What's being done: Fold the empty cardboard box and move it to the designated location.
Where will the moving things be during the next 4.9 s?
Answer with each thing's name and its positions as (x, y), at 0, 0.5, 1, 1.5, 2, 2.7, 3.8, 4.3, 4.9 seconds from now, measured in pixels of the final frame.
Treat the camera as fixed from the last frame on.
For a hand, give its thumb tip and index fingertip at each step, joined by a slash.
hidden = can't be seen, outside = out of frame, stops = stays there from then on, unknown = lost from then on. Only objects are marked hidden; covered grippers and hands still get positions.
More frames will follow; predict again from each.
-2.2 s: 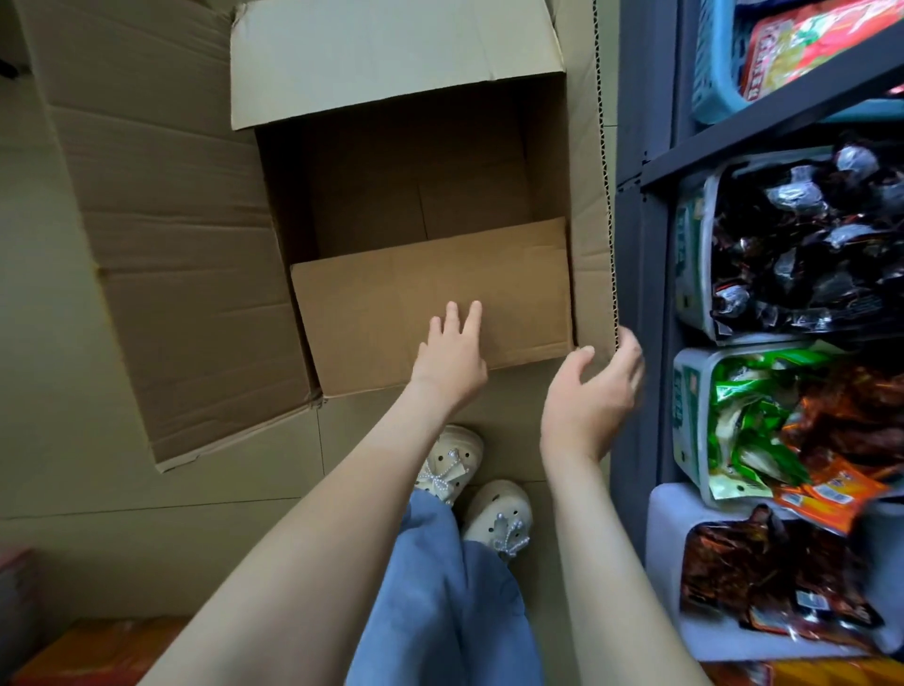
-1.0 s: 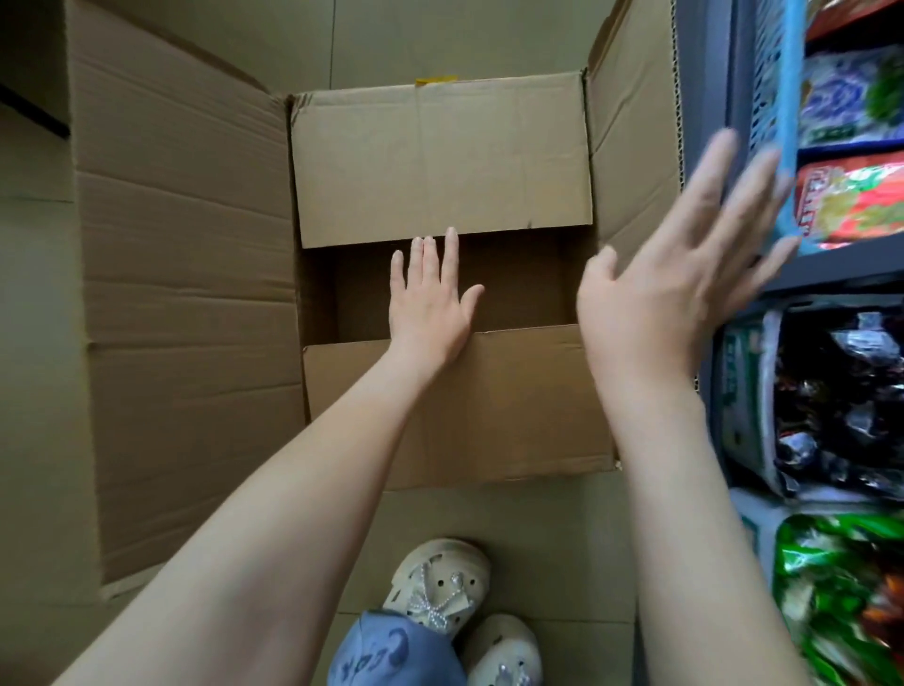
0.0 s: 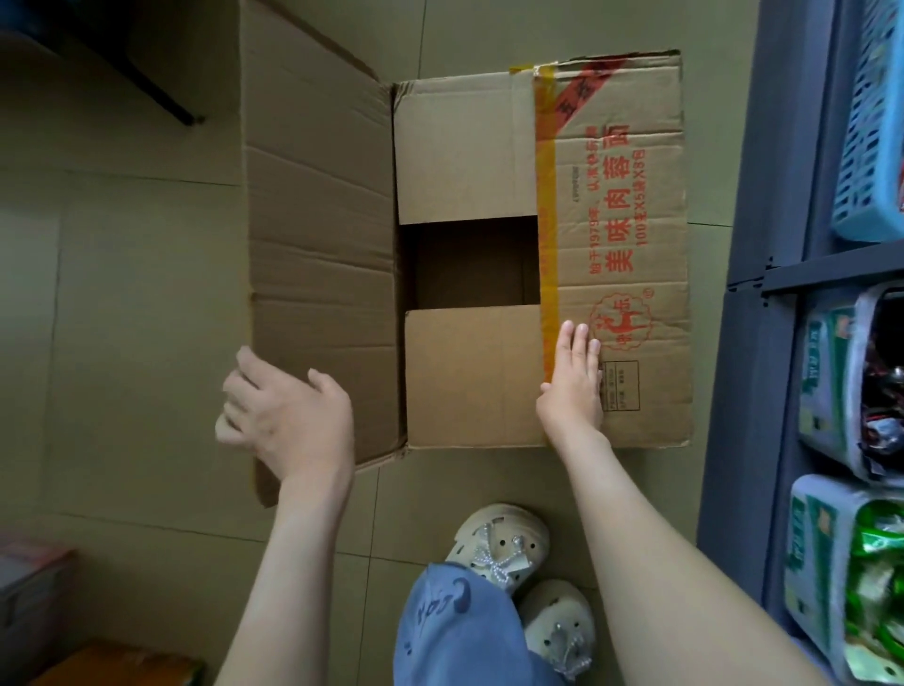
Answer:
brown cardboard box with yellow tape and red print: (541, 257) (538, 258) (537, 256) (550, 269) (590, 309) hidden hidden hidden hidden
left hand: (308, 377)/(231, 354) (523, 363)/(506, 344) (487, 338)/(378, 339) (499, 341)/(382, 353) (512, 349)/(302, 340) unknown
right hand: (554, 382)/(578, 316) (579, 331)/(581, 321) (594, 335)/(712, 321) (625, 338)/(715, 354) (729, 385)/(838, 431) unknown

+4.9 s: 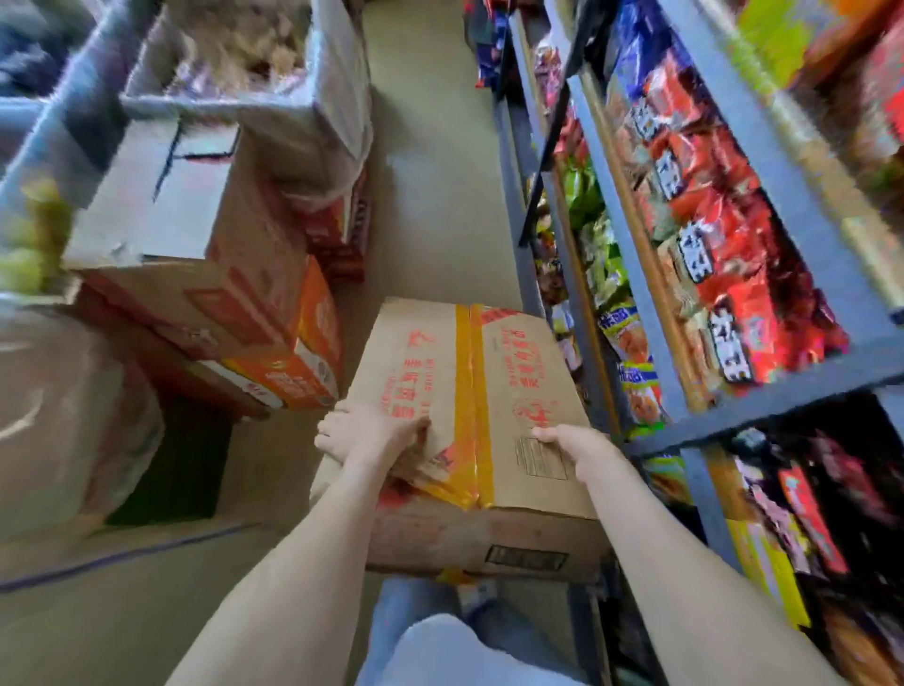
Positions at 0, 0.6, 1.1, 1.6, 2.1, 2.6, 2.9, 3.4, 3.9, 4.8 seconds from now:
brown cardboard box with yellow tape and red print: (466, 424) (453, 146) (444, 1) outside outside outside outside outside outside outside
left hand: (431, 410)/(341, 413) (427, 92)/(368, 103) outside/(377, 9) outside outside outside outside outside outside outside
right hand: (522, 435)/(554, 445) (493, 160)/(518, 191) unknown

